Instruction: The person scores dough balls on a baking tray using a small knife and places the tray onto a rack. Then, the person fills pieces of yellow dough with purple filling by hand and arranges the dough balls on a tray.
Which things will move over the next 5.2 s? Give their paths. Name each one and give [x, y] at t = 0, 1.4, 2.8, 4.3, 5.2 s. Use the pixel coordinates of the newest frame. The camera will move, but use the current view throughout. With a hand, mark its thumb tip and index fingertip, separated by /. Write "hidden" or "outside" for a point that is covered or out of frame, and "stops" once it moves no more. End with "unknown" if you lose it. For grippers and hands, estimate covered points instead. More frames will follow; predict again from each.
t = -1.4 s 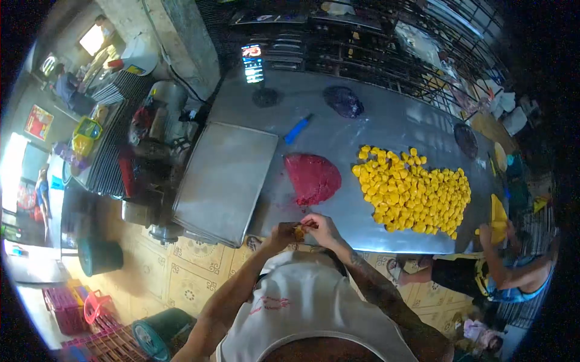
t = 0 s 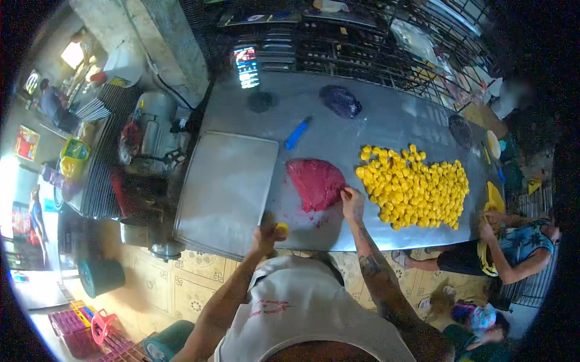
yellow dough piece: [282, 230] [300, 220] [312, 218] [211, 148] [206, 160]
left hand: [279, 226]/[281, 225] [295, 222]/[294, 216] [310, 224]/[310, 214] [212, 164]/[208, 146] [205, 244]/[214, 240]
right hand: [342, 191]/[346, 188] [308, 221]/[306, 215] [313, 224]/[308, 222] [311, 205]/[309, 199] [341, 230]/[338, 223]

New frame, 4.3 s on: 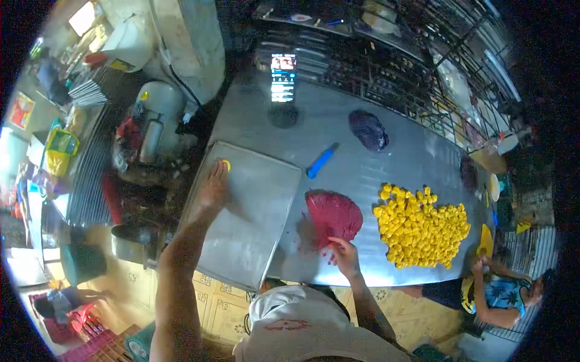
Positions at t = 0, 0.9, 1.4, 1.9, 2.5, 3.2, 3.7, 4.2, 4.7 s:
metal baking tray: [243, 214] [236, 221] [230, 226] stops
yellow dough piece: [225, 166] [219, 182] stops
yellow dough piece: hidden hidden hidden [424, 236] [311, 280] [309, 278] [346, 275] [326, 278] [350, 273]
left hand: [225, 185]/[222, 163] [210, 271]/[218, 264] [201, 273]/[209, 267] [286, 286]/[281, 280] [303, 276]/[302, 271] [304, 274]/[302, 271] [339, 271]/[333, 262] [317, 269]/[317, 267] [334, 265]/[332, 261]
right hand: [331, 247]/[329, 240] [355, 272]/[352, 265] [410, 244]/[418, 232] [416, 237]/[418, 233] [364, 229]/[369, 221] [363, 230]/[365, 225] [349, 259]/[350, 250] [328, 271]/[324, 266] [347, 269]/[346, 262]

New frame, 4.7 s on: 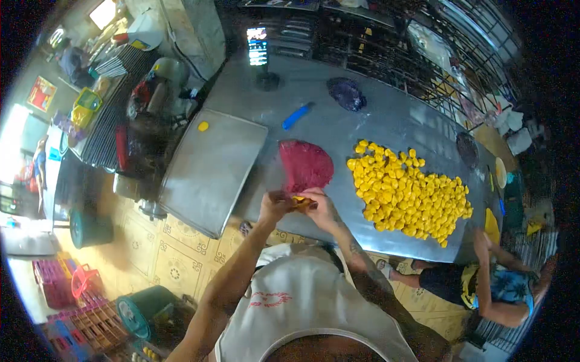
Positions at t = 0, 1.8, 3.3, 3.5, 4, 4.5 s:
yellow dough piece: [301, 201] [201, 130] [198, 134] stops
yellow dough piece: hidden hidden [265, 203] [279, 209] [289, 207] [274, 202]
left hand: [293, 201]/[293, 198] [191, 139]/[200, 135] [267, 204]/[265, 206] [276, 207]/[279, 208] [291, 200]/[290, 203] [267, 205]/[265, 201]
right hand: [306, 205]/[302, 195] [307, 198]/[309, 191] [320, 186]/[325, 184] [322, 184]/[326, 182] [290, 212]/[290, 202] [278, 204]/[278, 200]

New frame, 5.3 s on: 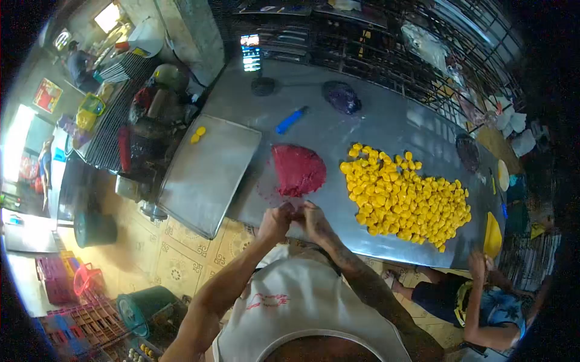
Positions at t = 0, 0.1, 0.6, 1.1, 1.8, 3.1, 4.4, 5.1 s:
yellow dough piece: [296, 213] [291, 207] [250, 186] [204, 128] [208, 133] stops
yellow dough piece: hidden hidden hidden hidden [345, 165] [259, 207] [272, 206] [296, 221]
left hand: [290, 219]/[293, 215] [290, 215]/[291, 205] [243, 186]/[245, 181] [200, 129]/[202, 123] [247, 181]/[252, 174] [259, 208]/[261, 210] [266, 209]/[268, 201] [292, 223]/[294, 218]
right hand: [297, 209]/[297, 205] [289, 216]/[291, 205] [256, 187]/[254, 184] [256, 187]/[259, 178] [346, 166]/[348, 162] [315, 191]/[318, 189] [274, 208]/[276, 201] [298, 221]/[297, 214]

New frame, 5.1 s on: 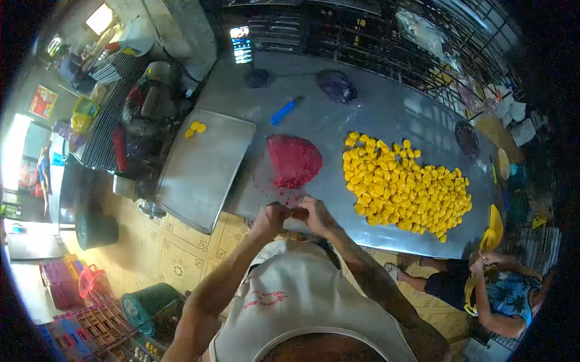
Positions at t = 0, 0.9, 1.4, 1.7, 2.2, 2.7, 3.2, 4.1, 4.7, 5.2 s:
yellow dough piece: [292, 213] [192, 132] [195, 136] stops
yellow dough piece: hidden hidden hidden hidden [366, 163] [255, 187] [270, 199] [265, 197] [288, 209] [286, 201]
left hand: [288, 215]/[290, 211] [189, 138]/[189, 136] [196, 145]/[194, 131] [228, 186]/[228, 179] [274, 199]/[277, 194] [256, 194]/[258, 188] [268, 195]/[270, 197] [262, 199]/[262, 195] [284, 212]/[286, 209] [276, 205]/[277, 191]
right hand: [295, 213]/[294, 206] [238, 166]/[240, 157] [329, 168]/[333, 156] [360, 164]/[361, 156] [361, 165]/[362, 163] [301, 176]/[307, 168] [297, 200]/[298, 199] [273, 198]/[273, 189] [296, 211]/[296, 204] [283, 203]/[282, 195]

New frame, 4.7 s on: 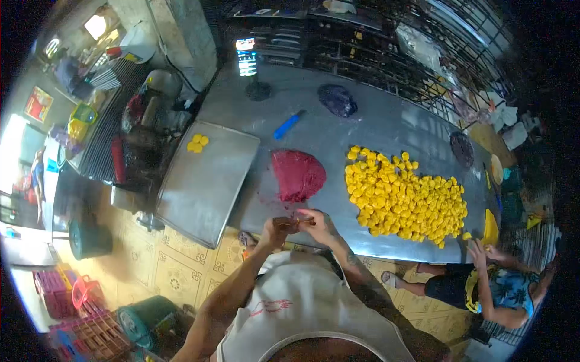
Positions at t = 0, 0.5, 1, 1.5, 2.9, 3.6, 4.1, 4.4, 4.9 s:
yellow dough piece: [295, 223] [294, 215] [235, 186] [206, 137] [212, 143] stops
yellow dough piece: hidden hidden hidden hidden [369, 198] [258, 211] [259, 240] [271, 225] [263, 206]
left hand: [291, 225]/[292, 223] [284, 219]/[285, 206] [228, 184]/[232, 184] [203, 144]/[205, 136] [270, 219]/[273, 214] [257, 215]/[260, 210] [262, 242]/[261, 241] [274, 226]/[274, 226] [263, 206]/[264, 207]
right hand: [303, 225]/[303, 218] [291, 217]/[290, 210] [244, 186]/[241, 184] [253, 181]/[254, 173] [361, 205]/[365, 199] [320, 190]/[326, 182] [320, 185]/[325, 182] [311, 205]/[310, 206] [270, 225]/[272, 216]

